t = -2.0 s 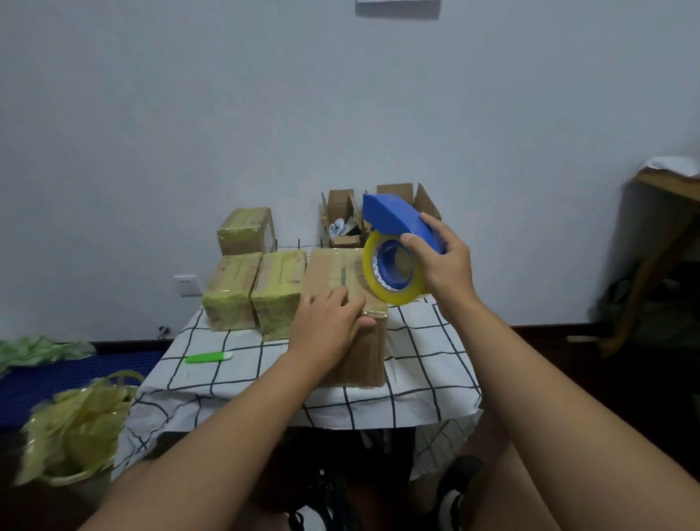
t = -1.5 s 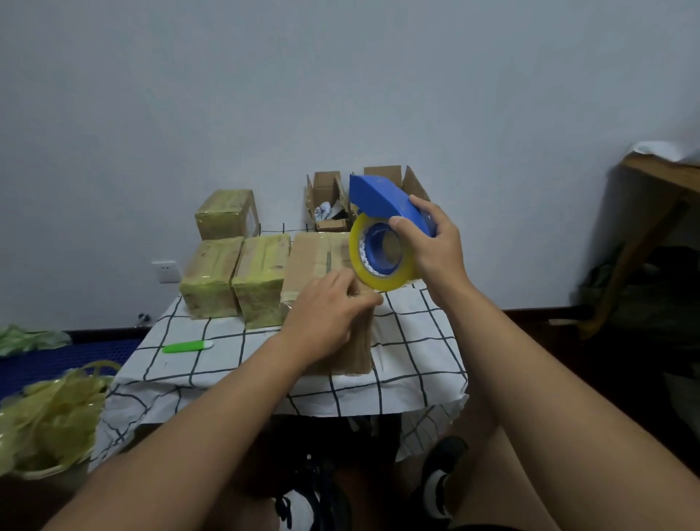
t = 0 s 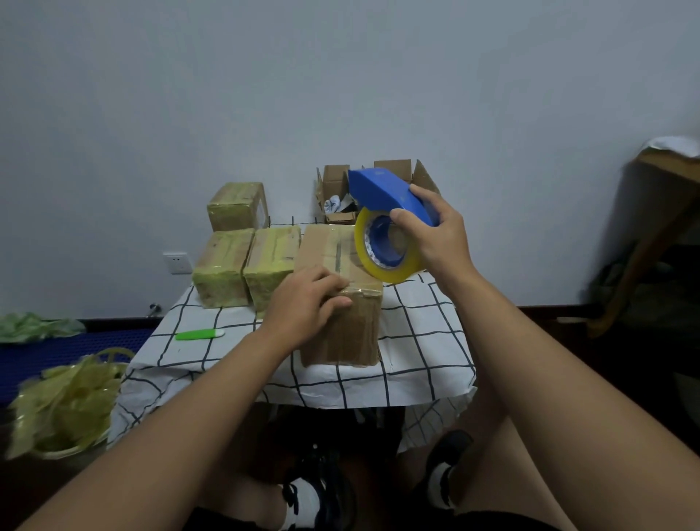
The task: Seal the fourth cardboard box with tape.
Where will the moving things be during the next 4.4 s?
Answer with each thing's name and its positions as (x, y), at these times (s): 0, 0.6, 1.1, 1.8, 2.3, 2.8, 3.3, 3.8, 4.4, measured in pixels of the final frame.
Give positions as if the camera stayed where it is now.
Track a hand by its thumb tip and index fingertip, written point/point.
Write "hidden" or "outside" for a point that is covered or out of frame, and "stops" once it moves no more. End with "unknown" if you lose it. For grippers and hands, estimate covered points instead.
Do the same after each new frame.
blue tape dispenser with yellow tape roll: (389, 223) (386, 222) (388, 223) (386, 223) (378, 223) stops
left hand: (349, 298)/(347, 283) (323, 282)/(323, 266) (328, 288)/(323, 280) (343, 292)/(332, 268) (310, 293)/(314, 279) (312, 300)/(313, 277) (317, 333)/(299, 304) (317, 318)/(293, 298) (299, 300)/(292, 294)
right hand: (395, 210)/(409, 188) (390, 208)/(404, 185) (393, 208)/(406, 186) (384, 202)/(394, 179) (378, 202)/(387, 180) stops

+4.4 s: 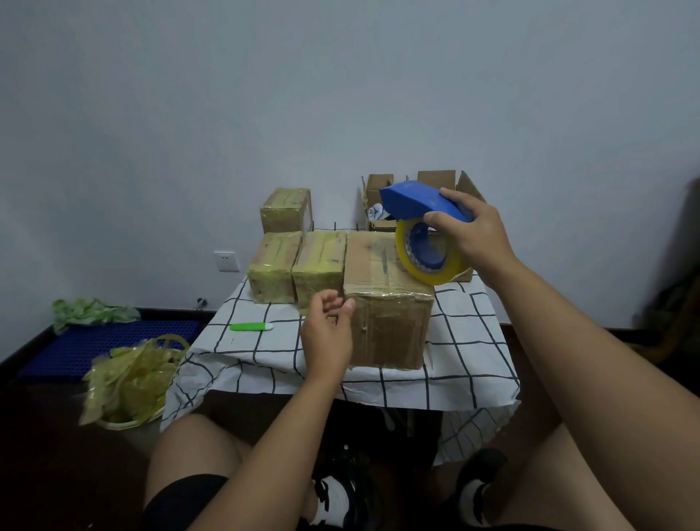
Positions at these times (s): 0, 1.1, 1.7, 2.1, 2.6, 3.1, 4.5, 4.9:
blue tape dispenser with yellow tape roll: (427, 231) (429, 230) (433, 231) (432, 231) (432, 229) (442, 194) (464, 210) (485, 137)
taped brown cardboard box: (387, 299) (387, 299) (387, 299) (387, 299) (387, 299) (387, 299) (385, 294) (397, 237)
left hand: (350, 300)/(343, 293) (376, 298)/(377, 299) (403, 299)/(399, 289) (421, 297)/(413, 296) (434, 295)/(426, 292) (370, 218)/(368, 228) (401, 311)/(408, 262) (389, 211)/(389, 164)
right hand: (429, 211)/(440, 188) (432, 214)/(444, 190) (435, 215)/(447, 192) (435, 215)/(448, 192) (433, 213)/(447, 188) (448, 181)/(463, 161) (472, 192)/(491, 170) (503, 113)/(528, 86)

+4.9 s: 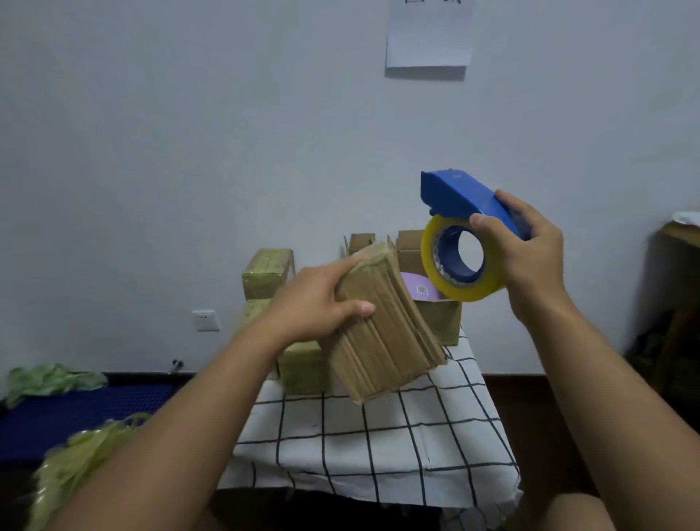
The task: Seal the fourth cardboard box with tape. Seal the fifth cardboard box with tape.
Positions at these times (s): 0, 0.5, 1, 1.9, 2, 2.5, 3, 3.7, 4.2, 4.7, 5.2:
blue tape dispenser with yellow tape roll: (462, 233) (401, 223) (378, 225) (406, 236) (411, 240) (436, 248) (446, 296) (363, 311) (435, 337) (522, 297) (505, 328)
taped brown cardboard box: (382, 324) (304, 232) (319, 260) (314, 270) stops
long cardboard box with red print: (361, 243) (361, 243) (361, 243) (361, 243) (361, 243) (374, 292) (372, 391) (371, 421) (375, 403) (405, 426) (409, 430)
left hand: (372, 306)/(370, 255) (316, 242)/(316, 204) (327, 268)/(333, 240) (376, 271)/(375, 256) (375, 293)/(373, 275) (363, 303)/(371, 305) (371, 405)/(362, 408) (357, 409)/(345, 378) (413, 456)/(383, 409) (331, 435)/(342, 405) (343, 397)/(341, 394)
right hand: (477, 214)/(498, 188) (406, 210)/(423, 194) (386, 218)/(399, 201) (412, 231)/(429, 213) (418, 235)/(434, 217) (444, 241)/(463, 221) (459, 286)/(478, 256) (363, 303)/(372, 273) (441, 323)/(454, 298) (537, 290)/(565, 275) (520, 323)/(542, 303)

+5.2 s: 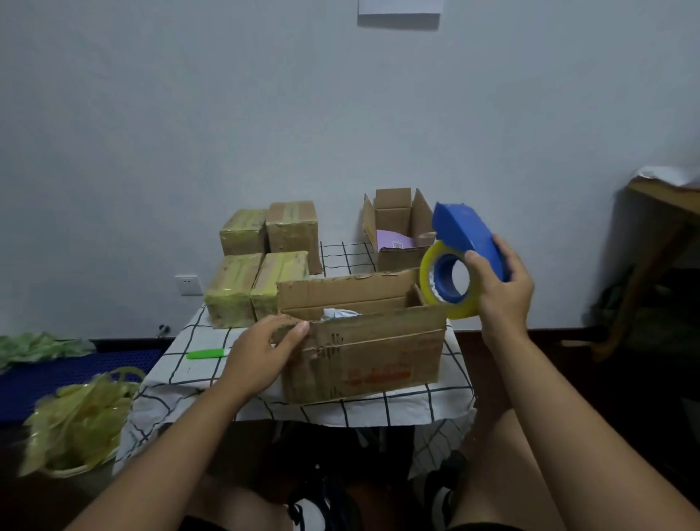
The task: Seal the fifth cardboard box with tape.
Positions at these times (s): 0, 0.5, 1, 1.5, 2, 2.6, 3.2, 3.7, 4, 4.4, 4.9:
blue tape dispenser with yellow tape roll: (459, 259) (457, 237) (385, 248) (326, 281) (328, 280) (330, 289) (352, 293) stops
left hand: (308, 323)/(308, 323) (312, 332)/(288, 281) (328, 361)/(309, 327) (312, 337)/(310, 317) (276, 284)/(285, 299) (261, 292)/(255, 299) (269, 319)/(260, 326) (261, 312)/(254, 322) (263, 316)/(261, 317) (264, 318)/(257, 322) (265, 323)/(258, 328)
right hand: (472, 252)/(494, 236) (468, 238)/(492, 214) (395, 239)/(401, 207) (331, 270)/(325, 237) (336, 270)/(330, 230) (328, 272)/(315, 250) (339, 275)/(330, 255) stops

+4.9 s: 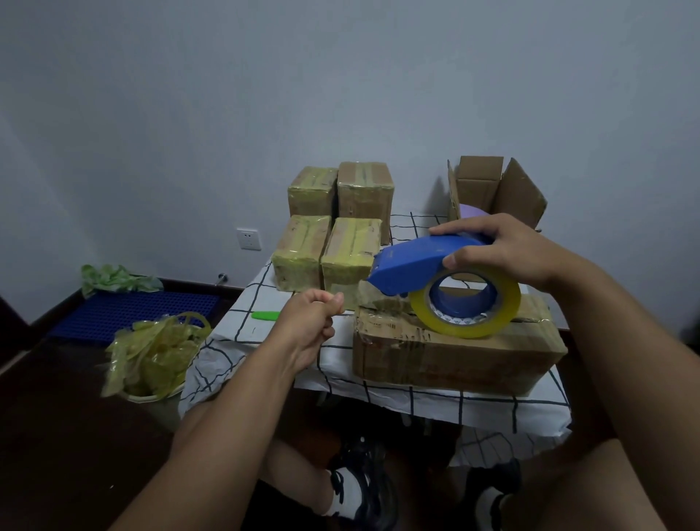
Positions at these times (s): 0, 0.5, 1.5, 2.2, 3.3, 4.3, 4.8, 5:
blue tape dispenser with yellow tape roll: (451, 282) (459, 281) (452, 271) (446, 279) (446, 280) (438, 276) (489, 282) (488, 281)
left hand: (342, 298)/(336, 303) (344, 292)/(337, 296) (347, 297)/(343, 302) (356, 323)/(361, 325) (375, 319)/(355, 287) (396, 317)/(380, 276) (395, 321)/(368, 274) (395, 325)/(360, 279)
right hand: (442, 255)/(427, 233) (445, 253)/(428, 231) (441, 258)/(425, 228) (432, 259)/(415, 236) (432, 257)/(417, 235) (427, 252)/(415, 230) (474, 260)/(460, 235) (472, 260)/(459, 234)

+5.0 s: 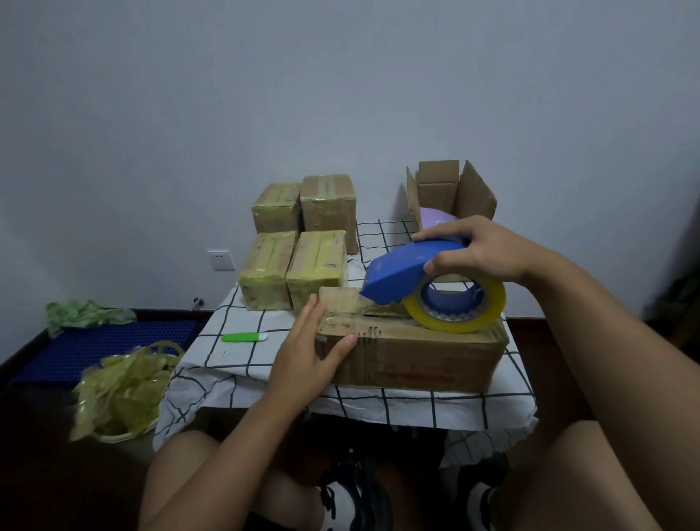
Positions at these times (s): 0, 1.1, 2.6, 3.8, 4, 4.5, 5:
blue tape dispenser with yellow tape roll: (439, 284) (482, 282) (433, 278) (472, 285) (468, 284) stops
long cardboard box with red print: (411, 342) (414, 342) (376, 337) (372, 340) stops
left hand: (356, 334)/(321, 292) (382, 327)/(356, 280) (341, 335)/(325, 320) (371, 334)/(349, 302) (369, 333)/(347, 314) (389, 342)/(365, 309) (398, 347)/(372, 313)
right hand: (421, 264)/(409, 240) (464, 263)/(446, 240) (416, 262)/(404, 232) (460, 264)/(437, 242) (449, 265)/(434, 243) stops

